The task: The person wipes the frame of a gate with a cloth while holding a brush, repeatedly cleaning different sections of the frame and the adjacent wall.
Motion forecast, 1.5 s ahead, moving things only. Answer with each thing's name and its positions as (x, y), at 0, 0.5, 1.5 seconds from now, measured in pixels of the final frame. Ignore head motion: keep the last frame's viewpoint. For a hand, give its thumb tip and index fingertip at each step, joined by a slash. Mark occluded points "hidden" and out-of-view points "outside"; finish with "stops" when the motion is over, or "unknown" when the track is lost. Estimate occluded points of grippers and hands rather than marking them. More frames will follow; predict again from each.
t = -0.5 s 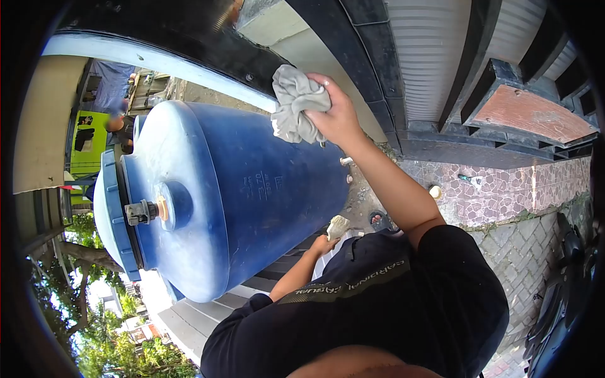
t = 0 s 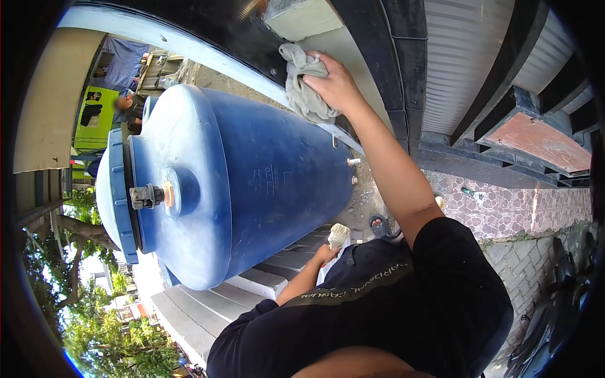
grey cloth: (304, 83) (339, 116) (390, 176)
brush with pale bristles: (337, 236) (341, 217) (340, 213)
left hand: (341, 248)/(335, 256) (343, 229)/(336, 236) (352, 218)/(354, 215)
right hand: (304, 76)/(305, 57) (356, 98)/(345, 98) (389, 172)/(380, 161)

